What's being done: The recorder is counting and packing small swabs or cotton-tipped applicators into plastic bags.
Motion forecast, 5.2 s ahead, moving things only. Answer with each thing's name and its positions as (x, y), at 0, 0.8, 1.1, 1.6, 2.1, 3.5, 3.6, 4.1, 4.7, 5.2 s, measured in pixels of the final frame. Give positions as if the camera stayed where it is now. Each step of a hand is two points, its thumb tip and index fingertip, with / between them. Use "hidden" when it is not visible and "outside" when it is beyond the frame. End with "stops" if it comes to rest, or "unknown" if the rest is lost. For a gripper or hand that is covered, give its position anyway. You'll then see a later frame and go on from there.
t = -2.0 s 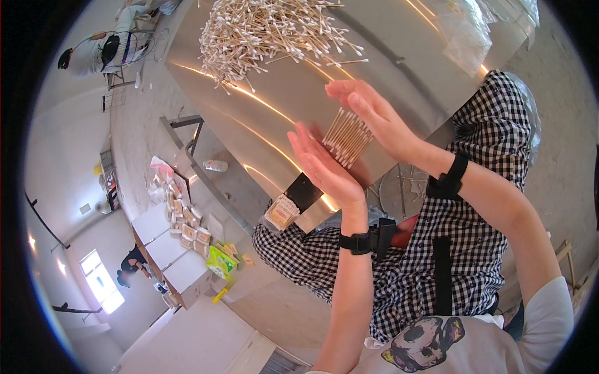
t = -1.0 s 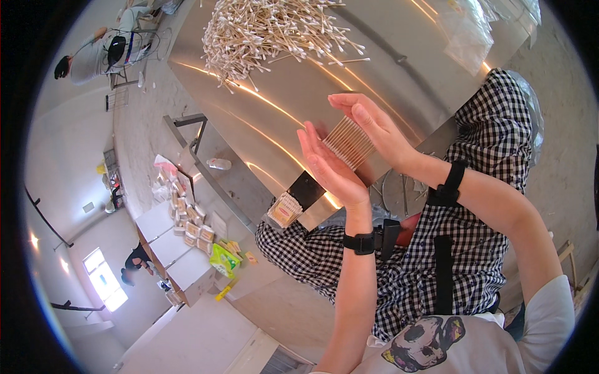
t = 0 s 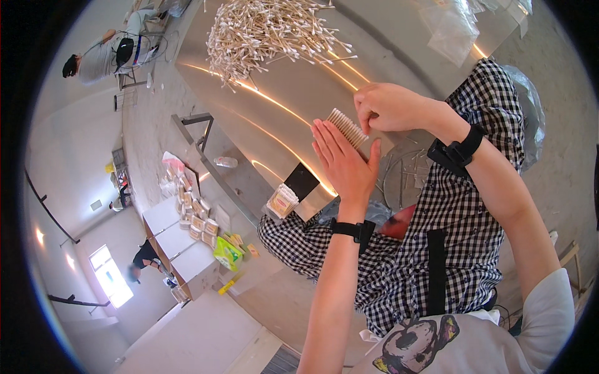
row of cotton swabs: (346, 129) (347, 130) (348, 130) (348, 130) (348, 130) (351, 137) (351, 138) (352, 136) (343, 149) (338, 152)
small bunch of a few cotton swabs: hidden hidden hidden hidden hidden (335, 120) (335, 119) (337, 88) (339, 83) (339, 83)
right hand: (372, 126)/(371, 132) (371, 122)/(368, 131) (371, 122)/(370, 131) (369, 118)/(367, 126) (367, 116)/(362, 122) (361, 113)/(351, 115) (360, 113)/(351, 116) (352, 83)/(354, 80) (332, 124)/(320, 109) (329, 131)/(307, 115)

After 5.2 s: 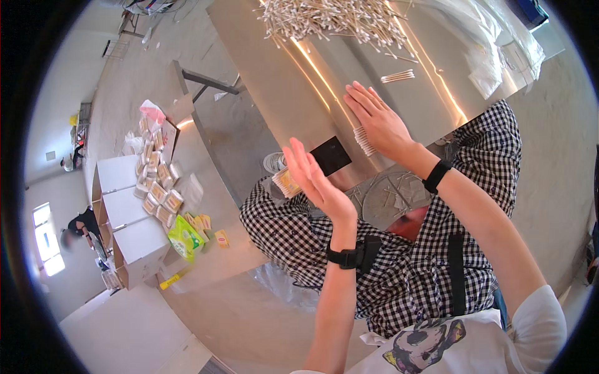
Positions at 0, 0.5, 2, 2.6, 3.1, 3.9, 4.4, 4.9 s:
row of cotton swabs: (365, 141) (336, 155) hidden hidden hidden hidden hidden hidden
labeled plastic bag of cotton swabs: (287, 181) (287, 181) (303, 175) (296, 174) (270, 197) (380, 144) (389, 141) (387, 143)
right hand: (362, 119)/(348, 96) (327, 135)/(310, 114) (323, 124)/(310, 117) (344, 137)/(329, 125) (405, 158)/(385, 142) (390, 129)/(372, 118) (393, 132)/(376, 126) (388, 130)/(376, 125)

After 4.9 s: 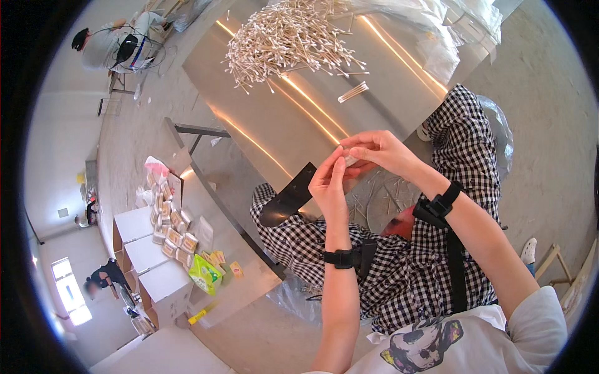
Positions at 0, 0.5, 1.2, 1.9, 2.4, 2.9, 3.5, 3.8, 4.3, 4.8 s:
labeled plastic bag of cotton swabs: (350, 163) (350, 170) (344, 168) (341, 170) (339, 166) (341, 166) (352, 200) (377, 231) (390, 236) (382, 231)
left hand: (339, 159)/(340, 149) (337, 170)/(336, 162) (340, 166)/(338, 162) (330, 170)/(327, 159) (339, 165)/(335, 156) (339, 163)/(337, 160) (349, 201)/(340, 192) (370, 221)/(369, 219) (372, 243)/(373, 247) (376, 240)/(367, 233)
right hand: (350, 151)/(342, 148) (350, 150)/(339, 156) (347, 157)/(346, 159) (347, 155)/(346, 158) (347, 158)/(340, 155) (350, 153)/(347, 152) (369, 184)/(368, 182) (384, 214)/(387, 212) (407, 225)/(408, 221) (399, 217)/(398, 215)

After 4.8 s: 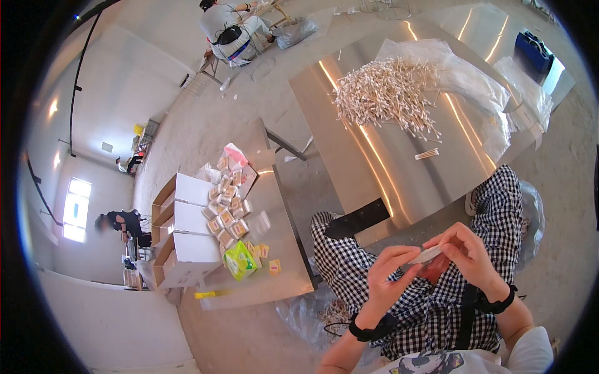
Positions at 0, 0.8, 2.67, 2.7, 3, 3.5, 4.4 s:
labeled plastic bag of cotton swabs: (426, 255) (409, 216) hidden hidden hidden hidden hidden
empty clear plastic bag: hidden hidden (261, 223) (262, 223) (263, 223) (398, 244) (405, 243)
left hand: (418, 264)/(415, 254) (407, 216)/(407, 211) (275, 236)/(271, 227) (273, 236)/(270, 227) (271, 235)/(265, 229) (386, 254)/(383, 248) (408, 258)/(411, 257)
right hand: (441, 246)/(440, 245) (419, 206)/(414, 207) (466, 199)/(461, 198) (465, 200)/(461, 198) (465, 200)/(460, 198) (413, 246)/(406, 217) (423, 267)/(418, 249)

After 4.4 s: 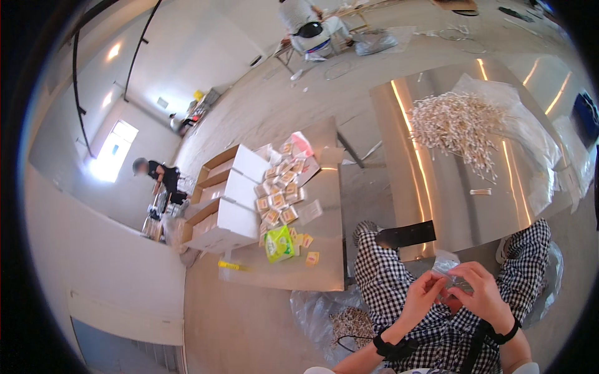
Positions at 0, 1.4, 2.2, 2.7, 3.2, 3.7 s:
empty clear plastic bag: (446, 265) (447, 291) (372, 254) (378, 242) (379, 240) (382, 239)
left hand: (443, 279)/(445, 279) (450, 303)/(456, 266) (379, 257)/(368, 246) (383, 250)/(378, 230) (379, 249)/(375, 231) (385, 250)/(378, 231)
right hand: (454, 290)/(456, 271) (445, 294)/(446, 283) (461, 280)/(456, 274) (458, 279)/(455, 273) (456, 279)/(454, 274) (453, 278)/(452, 273)

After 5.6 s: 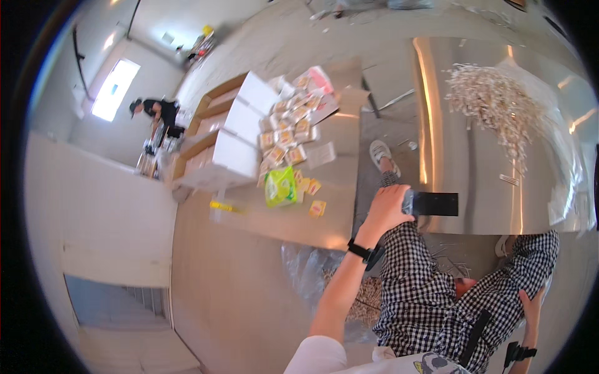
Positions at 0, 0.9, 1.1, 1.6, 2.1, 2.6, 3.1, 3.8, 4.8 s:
empty clear plastic bag: (408, 202) (401, 197) (404, 197) (397, 197) (401, 198) (401, 195) (403, 197) (406, 201) (408, 202)
left hand: (410, 220)/(409, 189) (404, 217)/(405, 183) (410, 218)/(408, 182) (397, 215)/(401, 184) (404, 213)/(407, 186) (401, 212)/(405, 184) (405, 213)/(407, 188) (409, 215)/(410, 189) (404, 215)/(417, 190)
right hand: (520, 290)/(545, 281) (506, 284)/(535, 278) (518, 285)/(540, 277) (519, 284)/(546, 267) (501, 296)/(533, 282) (502, 294)/(533, 282) (501, 297)/(533, 284) (506, 299)/(538, 284) (506, 300)/(539, 286)

